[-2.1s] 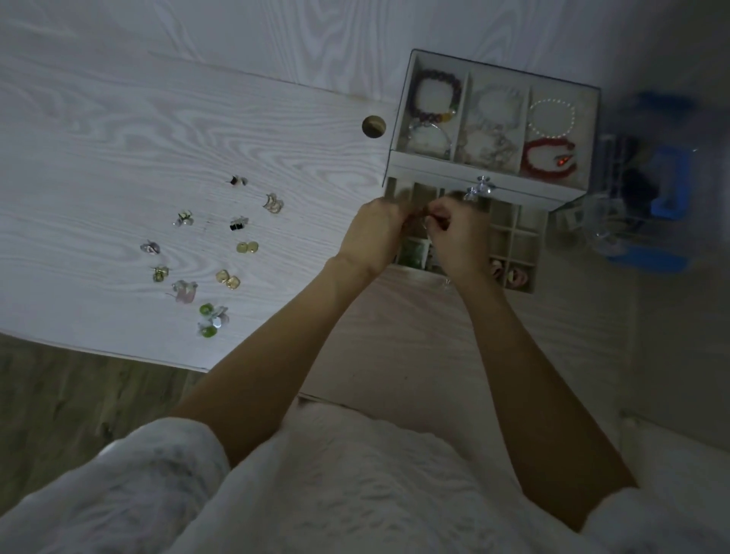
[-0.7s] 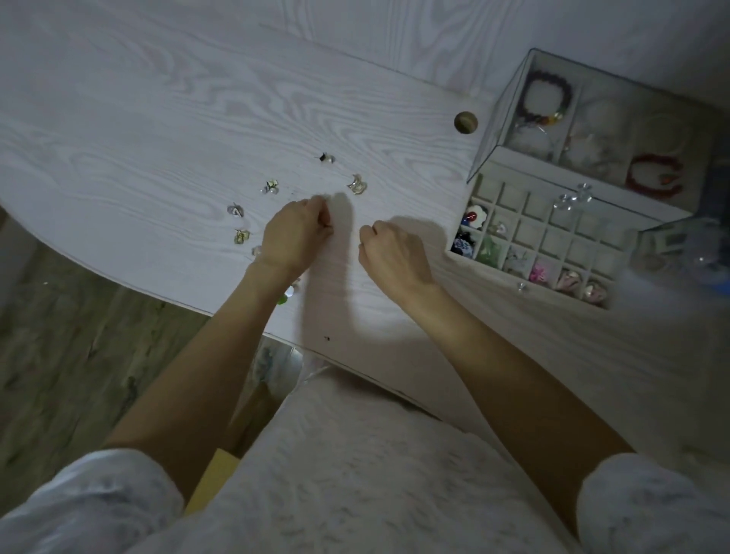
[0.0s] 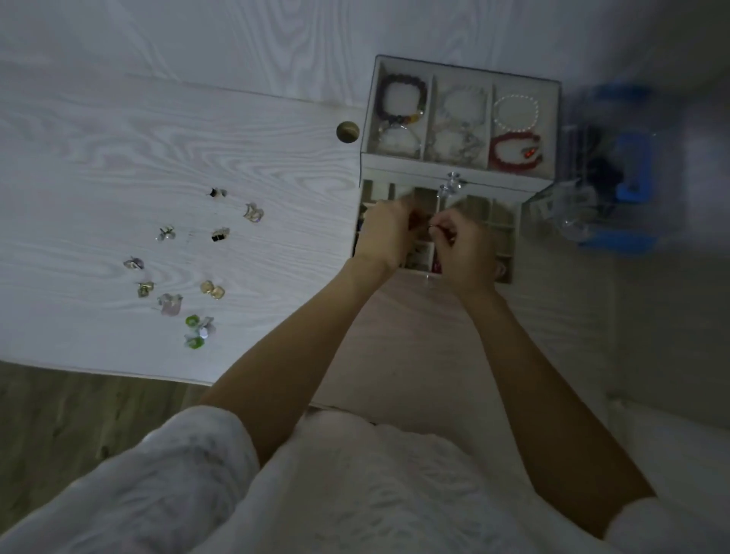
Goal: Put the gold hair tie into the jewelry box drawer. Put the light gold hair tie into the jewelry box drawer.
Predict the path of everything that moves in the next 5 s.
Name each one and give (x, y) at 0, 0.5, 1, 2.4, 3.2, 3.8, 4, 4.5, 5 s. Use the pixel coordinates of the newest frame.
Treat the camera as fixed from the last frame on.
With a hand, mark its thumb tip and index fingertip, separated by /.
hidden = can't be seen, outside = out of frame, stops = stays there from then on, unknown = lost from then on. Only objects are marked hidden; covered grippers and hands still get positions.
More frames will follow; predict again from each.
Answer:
pale gold earrings: (253, 212) (253, 212) (257, 213) (455, 232) (448, 233) stops
green and silver earring: (200, 322) (200, 322) (200, 322) (200, 322) (200, 322) (229, 328) (284, 324) (436, 263) (482, 234)
green and silver earring: (196, 339) (196, 339) (196, 339) (196, 339) (196, 339) (205, 330) (237, 321) (335, 284) (455, 226)
left hand: (422, 224)/(420, 216) (321, 235)/(324, 228) (254, 213)/(252, 206) (430, 240)/(434, 223) (210, 329)/(198, 308) (207, 335)/(202, 327) (237, 327)/(231, 321) (336, 291)/(334, 283) (460, 229)/(463, 221)
right hand: (435, 229)/(431, 226) (362, 233)/(356, 210) (266, 209)/(260, 197) (460, 242)/(462, 222) (262, 316)/(247, 298) (235, 330)/(227, 316) (282, 330)/(279, 316) (424, 264)/(428, 259) (476, 241)/(478, 227)

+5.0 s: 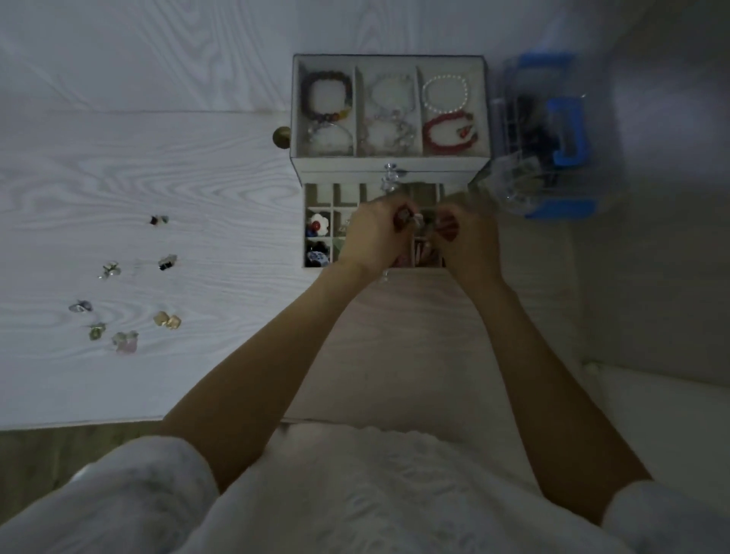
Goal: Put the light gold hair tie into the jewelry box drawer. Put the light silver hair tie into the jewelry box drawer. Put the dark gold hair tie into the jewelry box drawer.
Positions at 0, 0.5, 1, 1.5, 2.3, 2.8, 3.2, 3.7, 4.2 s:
green and silver earring: (406, 217) (424, 218) (425, 227) stops
round gold earring: (173, 322) (173, 322) (173, 322) (173, 322) (177, 318) (235, 314) (241, 313) (242, 314) (450, 234)
round gold earring: (161, 319) (161, 319) (161, 319) (161, 319) (167, 317) (182, 313) (191, 314) (203, 315) (385, 250)
left hand: (409, 220)/(412, 211) (408, 230)/(430, 205) (398, 258)/(416, 240) (362, 253)/(375, 245) (162, 323)/(166, 317) (175, 312)/(173, 311) (183, 322)/(179, 307) (200, 318)/(190, 308) (383, 258)/(377, 242)
right hand: (430, 230)/(430, 215) (442, 231)/(433, 213) (440, 223)/(433, 224) (438, 238)/(417, 224) (175, 314)/(170, 299) (229, 315)/(232, 305) (237, 320)/(238, 312) (238, 320)/(235, 311) (450, 236)/(452, 234)

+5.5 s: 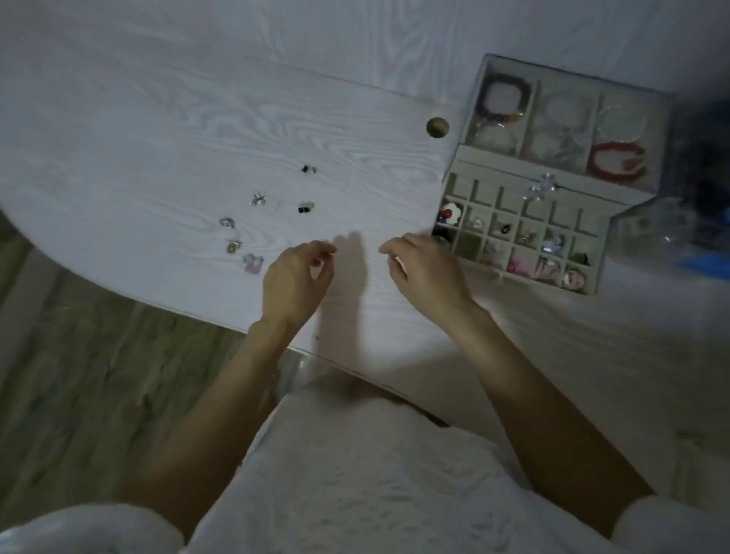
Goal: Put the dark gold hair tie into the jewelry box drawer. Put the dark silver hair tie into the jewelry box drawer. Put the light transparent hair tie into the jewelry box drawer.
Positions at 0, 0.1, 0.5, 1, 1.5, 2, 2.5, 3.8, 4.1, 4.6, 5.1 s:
black square earrings: (306, 208) (306, 208) (304, 208) (321, 214) (442, 189) (457, 191) stops
small black and silver earrings: (309, 169) (309, 169) (309, 169) (309, 169) (309, 169) (309, 169) (309, 169) (414, 224) (478, 195) (492, 195) (484, 196)
left hand: (328, 259)/(333, 249) (297, 254)/(297, 240) (294, 211)/(298, 204) (309, 218)/(307, 222) (424, 189)/(427, 187) (451, 183)/(456, 179) (428, 193)/(435, 188) (358, 227)/(359, 225) (403, 206)/(407, 203) (482, 189)/(490, 186) (408, 205)/(412, 206)
right hand: (392, 254)/(383, 244) (355, 251)/(347, 240) (309, 210)/(307, 200) (327, 220)/(326, 219) (452, 187)/(454, 188) (460, 198)/(462, 189) (463, 194)/(456, 183) (413, 219)/(414, 220) (486, 190)/(484, 196) (495, 209)/(491, 199) (474, 210)/(473, 207)

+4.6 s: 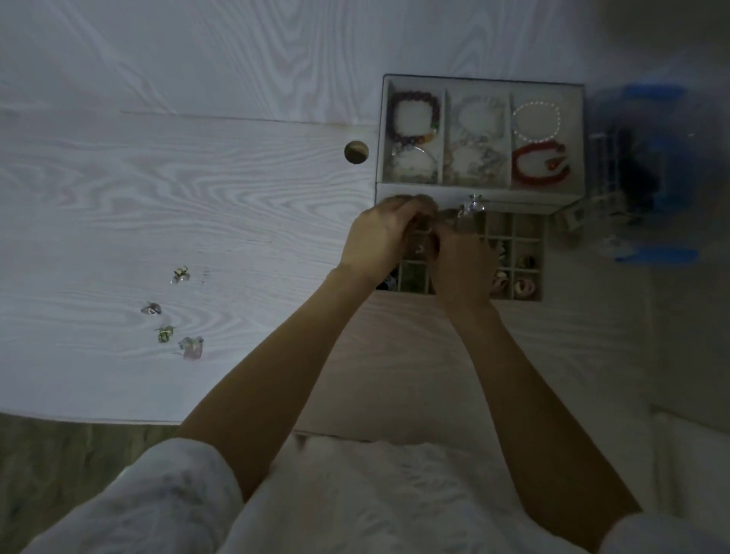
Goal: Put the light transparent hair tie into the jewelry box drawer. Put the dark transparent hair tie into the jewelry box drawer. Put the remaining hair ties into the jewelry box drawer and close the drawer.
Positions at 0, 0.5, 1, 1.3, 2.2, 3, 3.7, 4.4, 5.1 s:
translucent pink earrings: (192, 347) (192, 347) (192, 347) (200, 340) (336, 306) (451, 230) (442, 229) hidden hidden
left hand: (417, 223)/(426, 214) (343, 258)/(348, 257) (183, 361)/(162, 340) (189, 355)/(184, 337) (263, 325)/(264, 319) (439, 233)/(447, 224) (427, 242)/(426, 235) (253, 298)/(253, 284) (152, 299)/(143, 281)
right hand: (436, 233)/(431, 221) (415, 242)/(414, 236) (223, 343)/(212, 319) (200, 349)/(196, 333) (322, 313)/(319, 304) (454, 239)/(457, 234) (455, 225)/(462, 217) (326, 282)/(315, 274) (179, 281)/(174, 275)

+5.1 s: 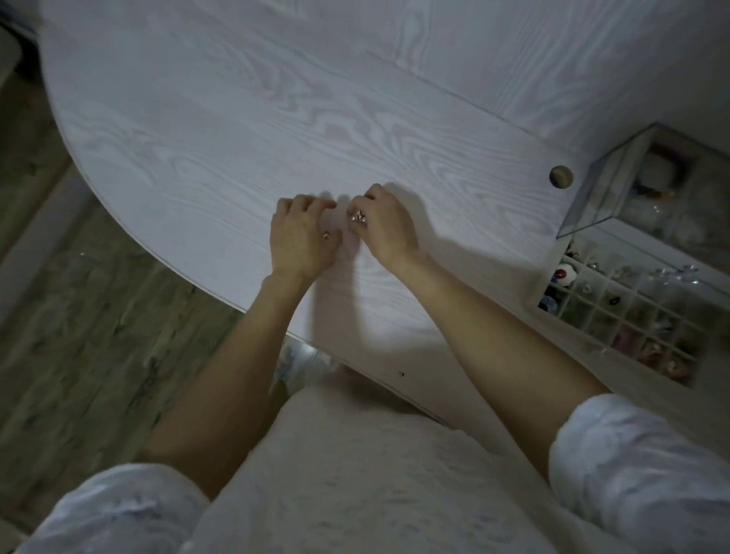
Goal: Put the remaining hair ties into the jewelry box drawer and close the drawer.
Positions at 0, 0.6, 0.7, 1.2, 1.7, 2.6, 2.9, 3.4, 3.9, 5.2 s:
silver bead earrings: (357, 217) (374, 237) (372, 247) (477, 301) (676, 300) (665, 299) stops
dark silver earrings: (326, 234) (337, 231) (358, 234) (476, 256) hidden hidden hidden (635, 287) stops
dark gold earrings: (328, 261) (328, 261) (328, 261) (328, 261) (328, 261) (328, 261) (328, 261) (328, 261) (328, 261) (424, 302)
left hand: (336, 228)/(328, 208) (338, 231)/(338, 230) (342, 228)/(344, 231) (480, 260)/(480, 252) (632, 302)/(634, 302) (645, 303)/(659, 304) (645, 303)/(655, 304) (553, 302)/(543, 300) (333, 273)/(320, 247) (407, 281)/(414, 276)
right hand: (358, 221)/(354, 214) (385, 235)/(375, 230) (390, 247)/(375, 237) (484, 307)/(479, 298) (676, 308)/(679, 303) (677, 330)/(676, 320) (670, 331)/(680, 317) (627, 341)/(614, 330) (380, 281)/(374, 255) (432, 302)/(431, 305)

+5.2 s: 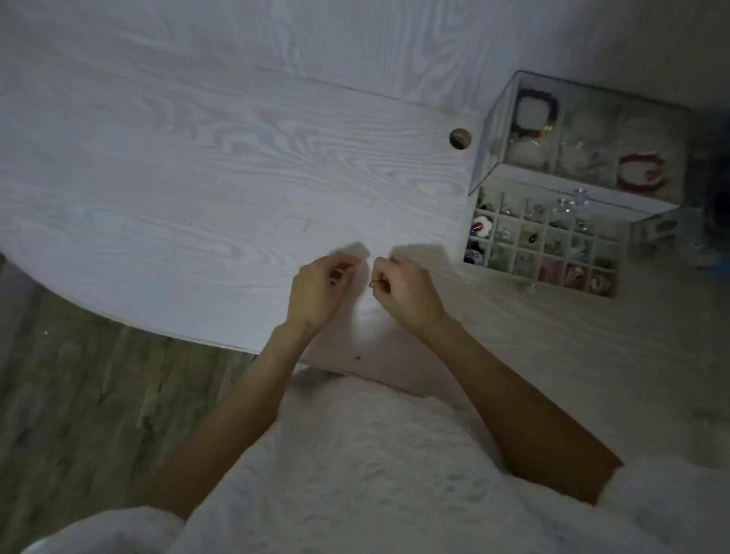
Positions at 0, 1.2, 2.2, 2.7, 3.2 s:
jewelry box drawer with compartments: (544, 241) (544, 241) (562, 225) (563, 217) (562, 212)
dark gold earrings: (373, 283) (628, 241) hidden hidden hidden
left hand: (352, 267)/(358, 261) (477, 244)/(481, 221) (490, 241)/(481, 204) (496, 212)/(500, 174) (502, 193)/(494, 181)
right hand: (380, 282)/(380, 284) (645, 240)/(636, 236) (585, 289)/(628, 264) (577, 262)/(620, 241) (576, 253)/(615, 230)

